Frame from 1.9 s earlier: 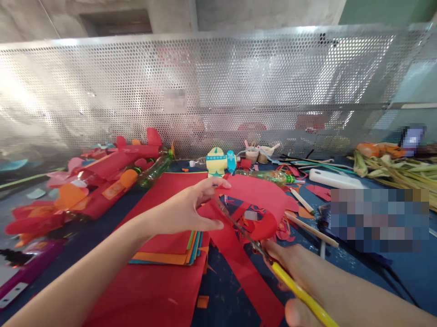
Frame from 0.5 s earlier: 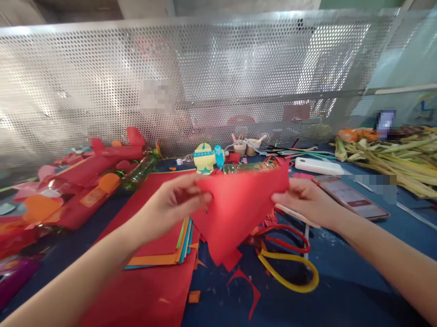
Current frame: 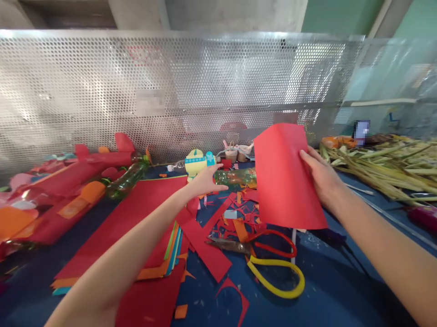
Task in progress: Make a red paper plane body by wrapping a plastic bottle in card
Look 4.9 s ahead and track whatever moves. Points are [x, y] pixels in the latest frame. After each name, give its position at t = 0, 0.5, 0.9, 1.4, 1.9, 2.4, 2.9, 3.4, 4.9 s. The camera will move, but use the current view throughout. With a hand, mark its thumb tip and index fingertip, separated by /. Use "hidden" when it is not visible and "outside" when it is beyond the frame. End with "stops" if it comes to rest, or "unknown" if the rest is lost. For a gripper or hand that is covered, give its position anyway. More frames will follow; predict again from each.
red card sheet: [287, 179] [259, 210] [259, 217] [264, 214] [270, 213] [285, 193] [241, 157] [234, 152] [252, 164]
clear plastic bottle with green cap: [238, 177] [270, 159] [269, 152] [264, 146] [280, 137] hidden [298, 153] [320, 159] [289, 169]
left hand: [228, 185]/[224, 167] [227, 176]/[229, 168] [229, 183]/[227, 170] [219, 168]/[225, 168] [228, 185]/[227, 158] [232, 204]/[243, 186] [241, 204]/[240, 177] [246, 216]/[246, 186] unknown
right hand: [297, 151]/[295, 146] [269, 177]/[266, 171] [265, 175]/[268, 182] [273, 171]/[279, 180] [286, 160]/[292, 170] [322, 205]/[300, 156] [278, 186]/[273, 161] [279, 203]/[272, 176] [274, 181]/[267, 158]

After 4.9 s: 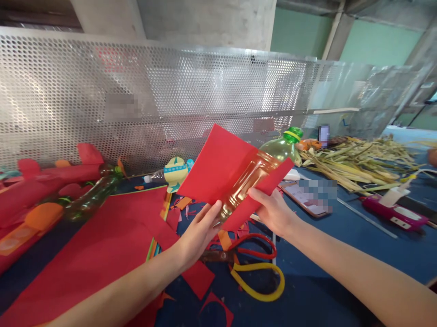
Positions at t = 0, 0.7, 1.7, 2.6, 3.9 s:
red card sheet: [229, 173] [227, 176] [223, 191] [231, 203] [241, 192]
clear plastic bottle with green cap: [256, 177] [251, 179] [244, 195] [244, 206] [244, 192]
right hand: [249, 188]/[243, 165] [243, 191]/[240, 167] [245, 183]/[244, 176] [249, 182]/[242, 180] [243, 183]/[243, 181]

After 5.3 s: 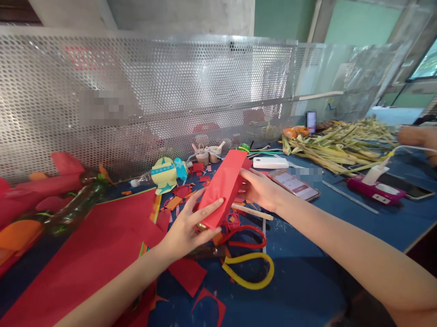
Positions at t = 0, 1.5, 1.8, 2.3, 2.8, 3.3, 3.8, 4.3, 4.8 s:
red card sheet: [224, 189] [223, 183] [221, 184] [217, 205] [224, 215] [216, 210] [220, 211] [215, 214] [194, 227]
clear plastic bottle with green cap: [224, 189] [222, 185] [220, 187] [217, 205] [224, 215] [216, 210] [220, 211] [217, 214] [199, 224]
left hand: [215, 224]/[221, 201] [207, 216]/[205, 197] [206, 215]/[202, 198] [221, 218]/[214, 193] [228, 235]/[228, 212] [216, 229]/[219, 209] [220, 235]/[228, 218] [210, 238]/[222, 221] [179, 248]/[201, 231]
right hand: [231, 168]/[232, 171] [231, 170]/[231, 171] [229, 172]/[230, 174] [221, 189]/[220, 185] [239, 157]/[230, 168] [239, 156]/[231, 161] [237, 160]/[235, 165] [237, 164]/[232, 170] [222, 221]/[211, 196]

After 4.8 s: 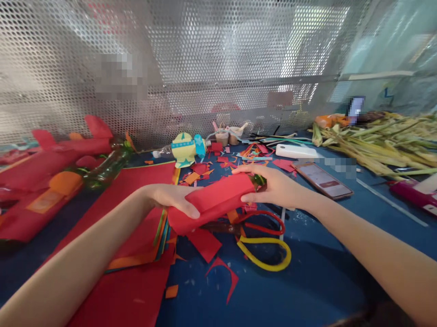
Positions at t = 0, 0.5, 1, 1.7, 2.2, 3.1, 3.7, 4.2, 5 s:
red card sheet: [213, 202] [220, 198] [219, 203] [219, 203] [219, 205] [218, 205] [215, 211] stops
clear plastic bottle with green cap: [218, 200] [224, 197] [222, 203] [223, 203] [221, 204] [221, 204] [218, 210] stops
left hand: [199, 218]/[218, 206] [208, 213]/[209, 185] [210, 208]/[204, 189] [204, 201]/[202, 190] [197, 206]/[206, 197] [202, 221]/[208, 203] [199, 224]/[207, 205] [192, 216]/[199, 201] [192, 211]/[197, 206]
right hand: [242, 200]/[233, 175] [238, 193]/[239, 178] [238, 198]/[241, 188] [233, 192]/[237, 187] [240, 194]/[235, 185] [238, 199]/[237, 199] [238, 202]/[235, 204] [238, 200]/[231, 199] [238, 201]/[229, 201]

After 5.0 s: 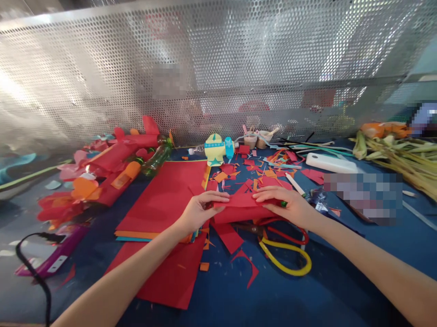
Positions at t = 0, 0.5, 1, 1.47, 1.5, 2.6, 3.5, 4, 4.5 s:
blue hot glue gun: [325, 205] [325, 205] [325, 205] [325, 205] [325, 205] [325, 205] [329, 209] [358, 192] [270, 238]
left hand: [225, 206]/[229, 202] [221, 211]/[230, 207] [220, 209]/[228, 201] [222, 208]/[227, 199] [222, 208]/[227, 199] [223, 207]/[224, 204] [225, 206]/[225, 196] [225, 205]/[227, 188] [227, 207]/[229, 190]
right hand: [265, 204]/[257, 203] [265, 206]/[262, 206] [266, 206]/[261, 193] [268, 203]/[261, 199] [268, 203]/[261, 199] [267, 203]/[263, 196] [334, 221]/[326, 211] [358, 204]/[362, 192] [265, 251]/[266, 245]

